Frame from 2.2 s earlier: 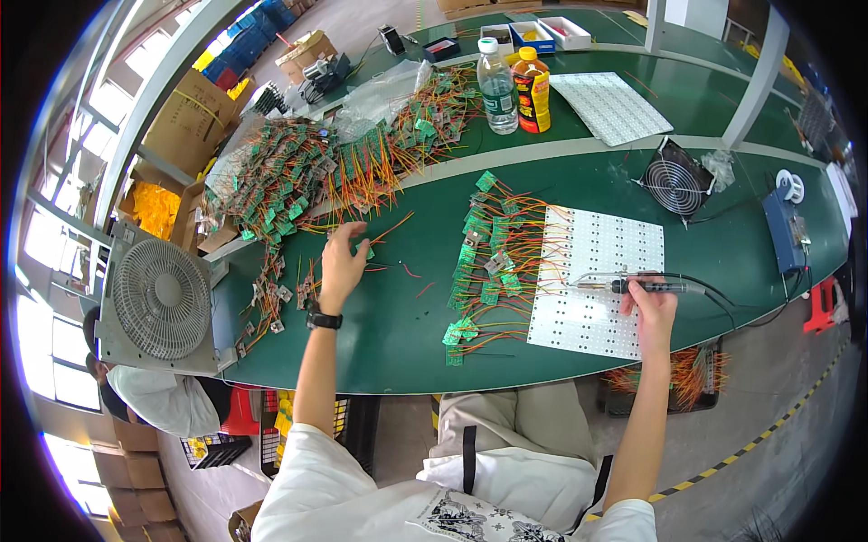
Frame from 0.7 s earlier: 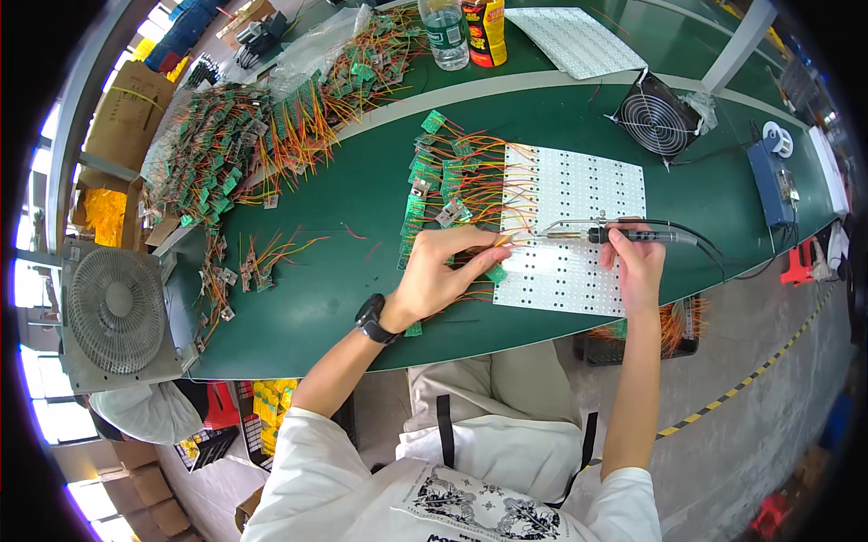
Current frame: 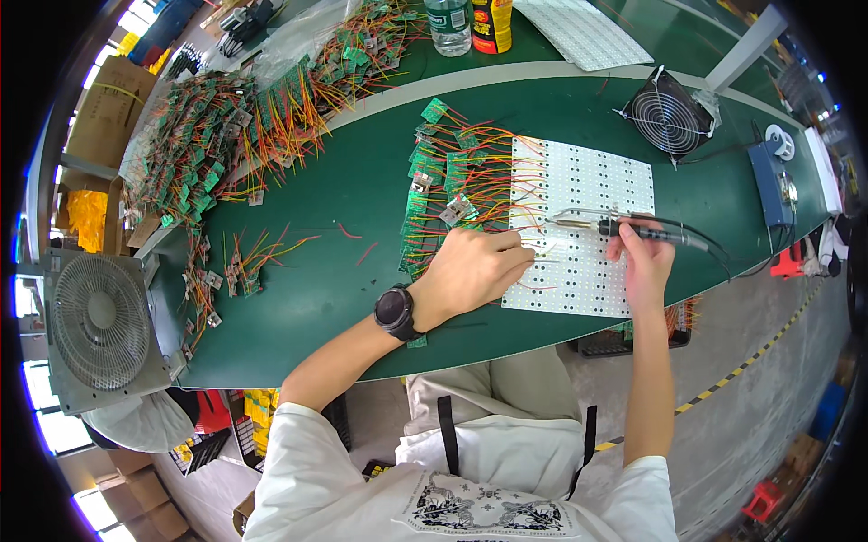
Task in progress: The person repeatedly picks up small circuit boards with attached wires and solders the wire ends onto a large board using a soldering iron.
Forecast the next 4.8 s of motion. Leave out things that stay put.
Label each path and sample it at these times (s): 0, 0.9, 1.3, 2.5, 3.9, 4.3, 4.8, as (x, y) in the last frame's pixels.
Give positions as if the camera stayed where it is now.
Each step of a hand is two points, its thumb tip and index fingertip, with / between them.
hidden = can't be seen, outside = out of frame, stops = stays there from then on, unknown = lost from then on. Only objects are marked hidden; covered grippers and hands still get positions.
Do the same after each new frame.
soldering iron: (618, 229) (617, 237) (616, 246) (613, 247) (620, 245) (616, 242) (616, 252)
right hand: (623, 227)/(621, 219) (621, 237)/(619, 227) (620, 244)/(620, 235) (618, 246)/(617, 236) (626, 241)/(625, 233) (621, 240)/(618, 231) (620, 250)/(619, 239)

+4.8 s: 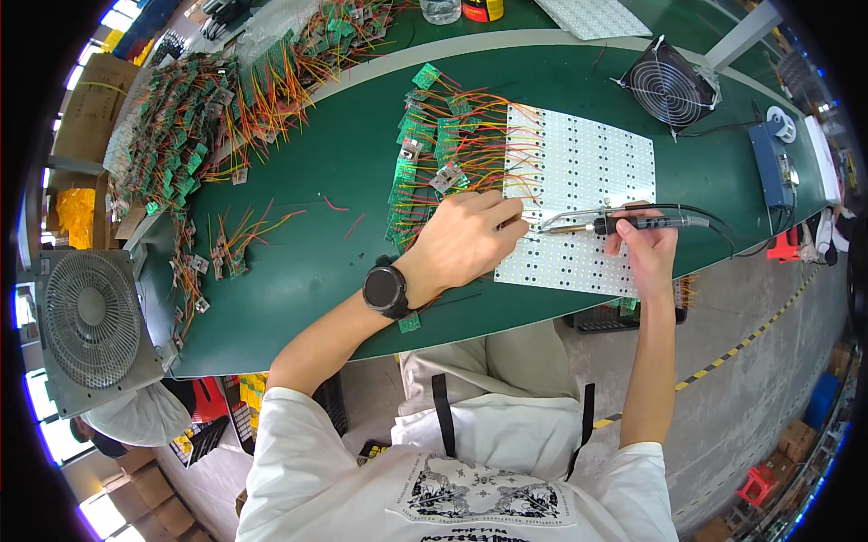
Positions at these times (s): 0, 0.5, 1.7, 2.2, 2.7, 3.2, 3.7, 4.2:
soldering iron: (616, 225) (614, 225) (618, 210) (627, 211) (624, 211) (623, 213) stops
small green circuit board with wires: hidden hidden (226, 272) (233, 268) (238, 264) (266, 297) (482, 296) (474, 255)
left hand: (510, 237)/(513, 229) (507, 246)/(516, 230) (507, 238)/(512, 224) (251, 246)/(240, 238) (249, 260)/(239, 247) (266, 280)/(263, 271) (473, 273)/(477, 266) (506, 235)/(515, 224)
right hand: (620, 223)/(619, 213) (619, 224)/(617, 213) (626, 209)/(623, 200) (635, 210)/(631, 202) stops

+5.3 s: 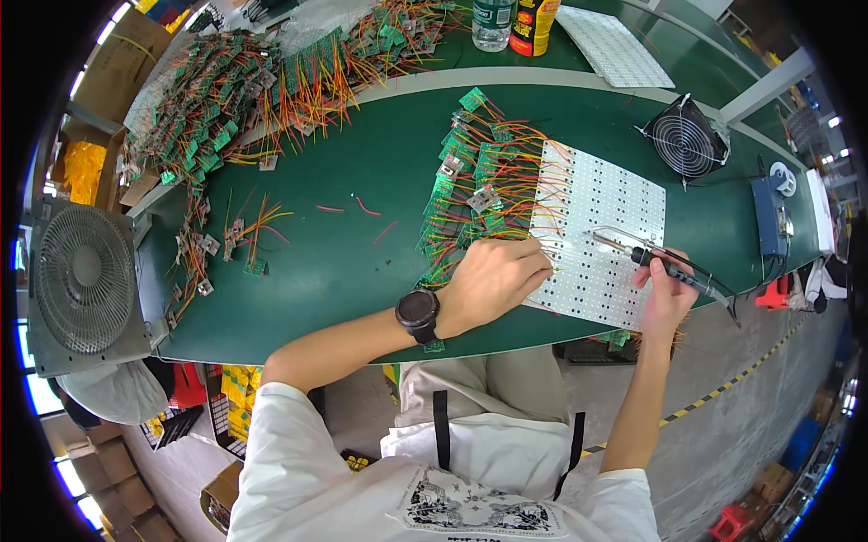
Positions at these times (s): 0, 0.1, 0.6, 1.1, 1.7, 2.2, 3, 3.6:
soldering iron: (650, 260) (642, 261) (630, 271) stops
right hand: (655, 260)/(657, 250) (649, 262)/(650, 250) (637, 273)/(638, 259) stops

